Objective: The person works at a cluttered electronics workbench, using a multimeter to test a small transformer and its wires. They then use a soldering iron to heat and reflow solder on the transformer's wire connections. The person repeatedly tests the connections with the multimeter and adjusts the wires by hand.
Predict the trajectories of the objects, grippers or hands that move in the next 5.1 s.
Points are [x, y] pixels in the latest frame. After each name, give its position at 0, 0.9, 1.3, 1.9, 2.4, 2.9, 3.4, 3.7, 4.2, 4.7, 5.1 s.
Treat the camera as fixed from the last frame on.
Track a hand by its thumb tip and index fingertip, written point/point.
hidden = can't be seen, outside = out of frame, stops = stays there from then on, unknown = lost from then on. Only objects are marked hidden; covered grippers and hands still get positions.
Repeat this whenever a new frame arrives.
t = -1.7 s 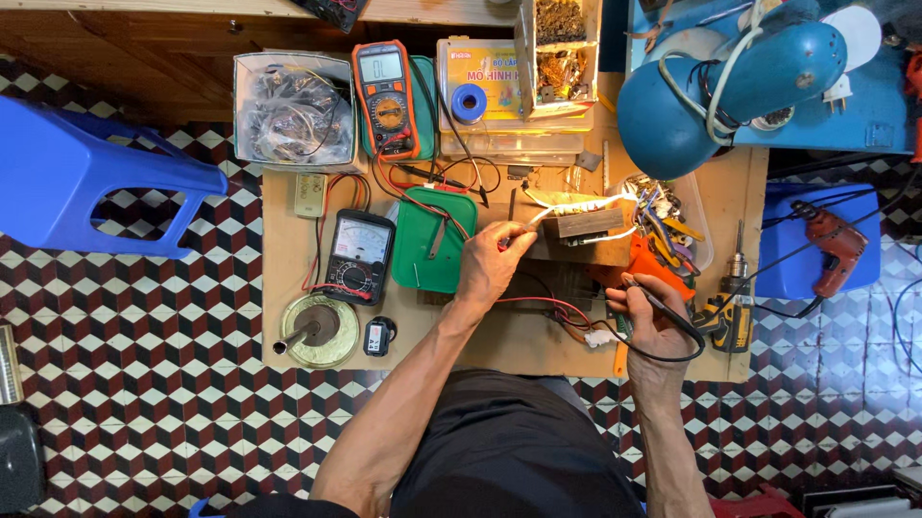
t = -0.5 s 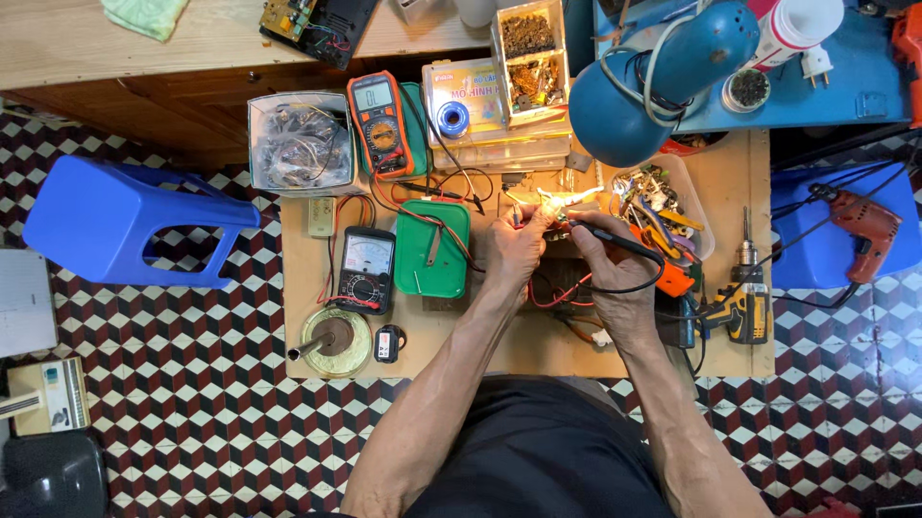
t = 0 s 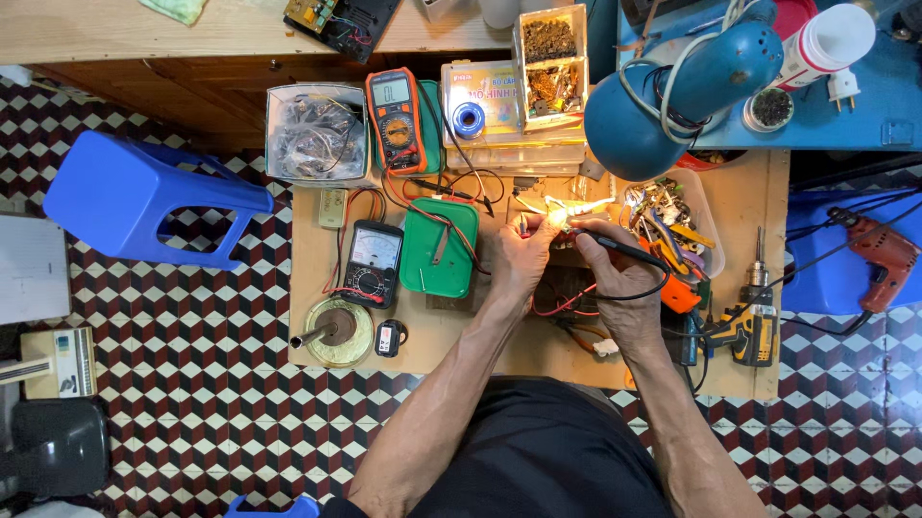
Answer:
black multimeter probe: [617, 246] [614, 239] [616, 235] [573, 235] [558, 245] [553, 256] [546, 263] [545, 265] stops
red multimeter probe: [523, 224] [520, 225] [520, 225] [509, 229] [508, 225] [510, 224] [509, 223] [517, 302] [514, 304] stops
left hand: [555, 217]/[557, 224] [550, 217]/[551, 221] [554, 215]/[554, 224] [505, 248]/[506, 229] [521, 245]/[524, 228] [522, 244]/[529, 228] [520, 240]/[528, 229] stops
right hand: [582, 243]/[581, 228] [578, 236]/[574, 224] [578, 234]/[577, 224] [545, 235]/[545, 223] [534, 244]/[534, 228] [534, 249]/[536, 227] [532, 255]/[532, 233] [532, 257]/[531, 234] stops

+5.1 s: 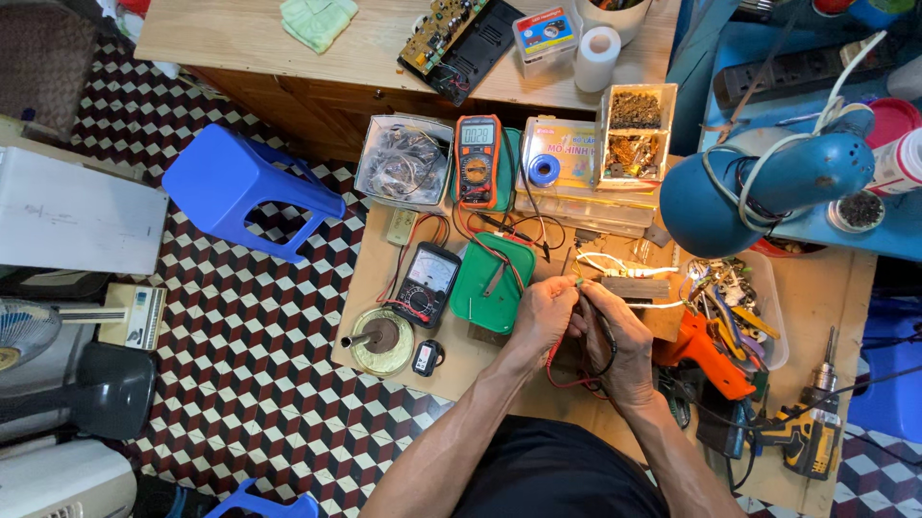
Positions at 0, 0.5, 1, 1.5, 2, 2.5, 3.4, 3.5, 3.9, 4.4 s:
black multimeter probe: [595, 317] [609, 324] [727, 330] [748, 320] [773, 304] [764, 310] [746, 307] [745, 308] [737, 303] [719, 303]
red multimeter probe: [555, 347] hidden hidden hidden [662, 268] [659, 273] [651, 281] [651, 281] [613, 283] [588, 282]
left hand: [574, 289]/[584, 281] [569, 286]/[574, 272] [676, 249]/[668, 240] [665, 245]/[656, 242] [687, 279]/[676, 262] [689, 274]/[688, 260] [676, 278]/[680, 259] [679, 281]/[680, 257] [624, 258]/[633, 254] [596, 252]/[608, 255]
right hand: [585, 306]/[589, 284] [597, 313]/[604, 291] [708, 308]/[714, 297] [720, 293]/[720, 283] [740, 278]/[739, 263] [729, 285]/[727, 269] [709, 288]/[701, 277] [707, 287]/[701, 275] [703, 284]/[702, 271] [689, 285]/[693, 273]

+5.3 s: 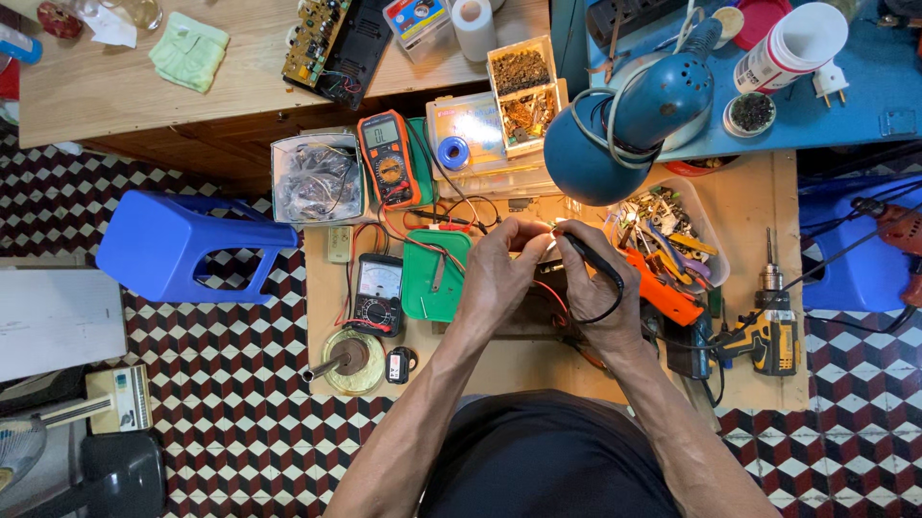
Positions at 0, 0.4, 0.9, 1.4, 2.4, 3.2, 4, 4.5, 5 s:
black multimeter probe: [589, 255] [581, 255] [563, 267] [557, 274] [554, 295] [543, 298] stops
red multimeter probe: hidden hidden hidden hidden [511, 261] [510, 284] stops
left hand: [545, 234]/[542, 230] [539, 236]/[536, 232] [531, 236]/[532, 223] [533, 242]/[541, 228] [527, 250]/[535, 232] [521, 247]/[524, 242] [522, 261]/[533, 236] stops
right hand: [562, 245]/[565, 227] [553, 247]/[561, 216] [542, 249]/[554, 218] [537, 258]/[543, 230] [529, 284]/[525, 250] [526, 284]/[517, 252] stops

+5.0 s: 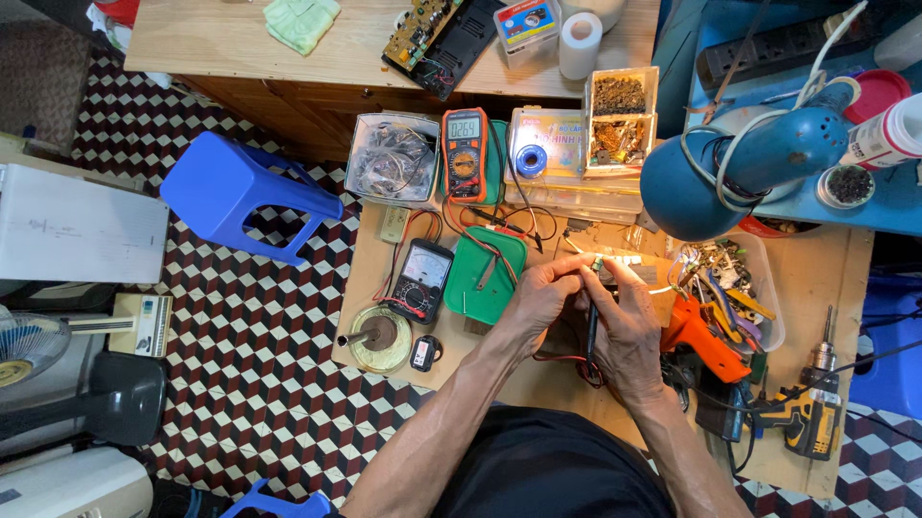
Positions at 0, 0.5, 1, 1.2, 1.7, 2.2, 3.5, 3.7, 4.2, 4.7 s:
small transformer with white wires: [632, 273] [632, 273] [632, 273] [632, 273] [632, 273] [632, 273] [603, 251] [609, 244] [610, 233] [610, 229]
black multimeter probe: [592, 322] [591, 324] [592, 324] [592, 324] [599, 338] [666, 339] [547, 365] stops
red multimeter probe: [566, 302] [566, 303] [566, 304] [566, 304] [551, 314] [536, 324] [512, 388] stops
left hand: [580, 281]/[596, 260] [579, 284]/[597, 260] [579, 283]/[597, 261] [581, 283]/[597, 260] [588, 288]/[586, 251] [540, 299]/[551, 274] [607, 299]/[593, 263] [604, 299]/[594, 262] [599, 291]/[602, 255] [599, 288]/[604, 256]
right hand: [586, 303]/[584, 269] [586, 303]/[583, 269] [587, 305]/[583, 270] [585, 307]/[582, 271] [592, 308]/[595, 273] [650, 311]/[668, 282] [646, 294]/[649, 291] [642, 301]/[644, 298] [635, 294]/[640, 292] [638, 283]/[643, 280]

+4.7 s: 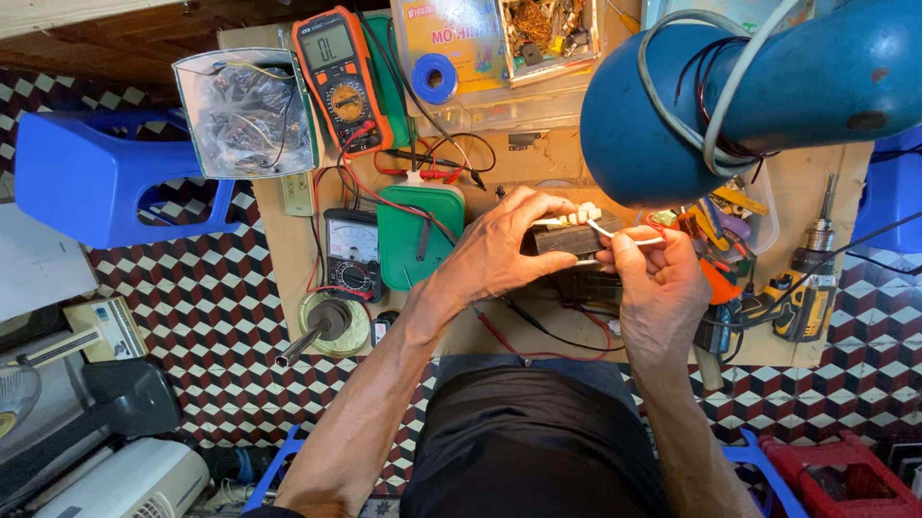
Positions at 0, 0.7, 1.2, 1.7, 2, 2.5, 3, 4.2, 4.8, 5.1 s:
small transformer with white wires: [571, 237] [569, 237] [571, 247] [579, 265] [590, 286] [590, 294] [595, 264] [598, 261] [623, 251] [626, 250]
left hand: [570, 264]/[571, 210] [571, 265]/[570, 211] [569, 266]/[570, 210] [575, 264]/[551, 209] [580, 297]/[554, 230] [577, 307]/[572, 227] [577, 272]/[575, 222] [572, 267]/[550, 228] [596, 226]/[564, 180] [604, 228]/[560, 178]
right hand: [624, 240]/[629, 231] [626, 239]/[630, 231] [624, 236]/[627, 233] [632, 252]/[633, 249] [632, 288]/[636, 277] [636, 292]/[639, 280] [636, 278]/[650, 257] [585, 271]/[624, 204] [627, 251]/[629, 248] [626, 241]/[623, 244]

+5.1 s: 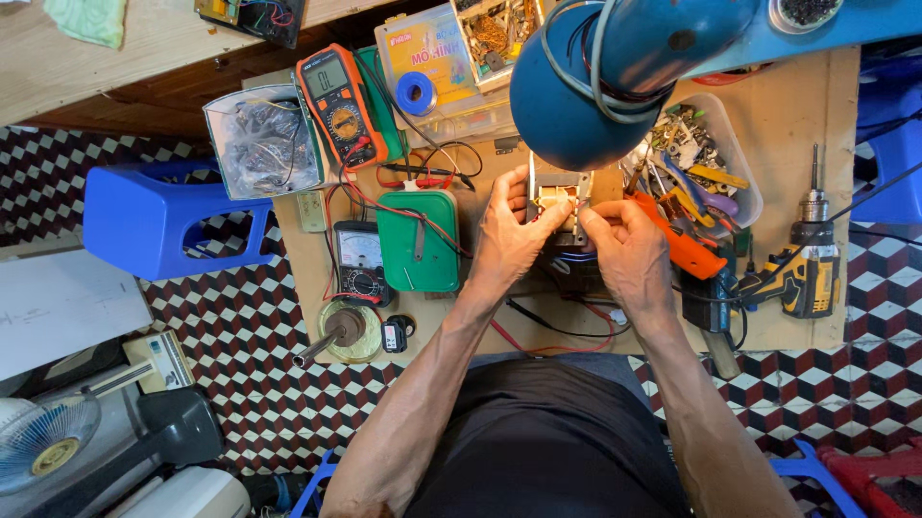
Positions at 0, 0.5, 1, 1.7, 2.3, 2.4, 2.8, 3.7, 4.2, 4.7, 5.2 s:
right hand: [586, 214]/[589, 220] [584, 211]/[588, 219] [580, 211]/[590, 218] [580, 208]/[587, 216] [577, 208]/[591, 213] [576, 208]/[591, 214] [575, 209]/[589, 215] [581, 207]/[588, 214] [585, 203]/[586, 201] [582, 218]/[586, 201] [589, 188]/[591, 171]

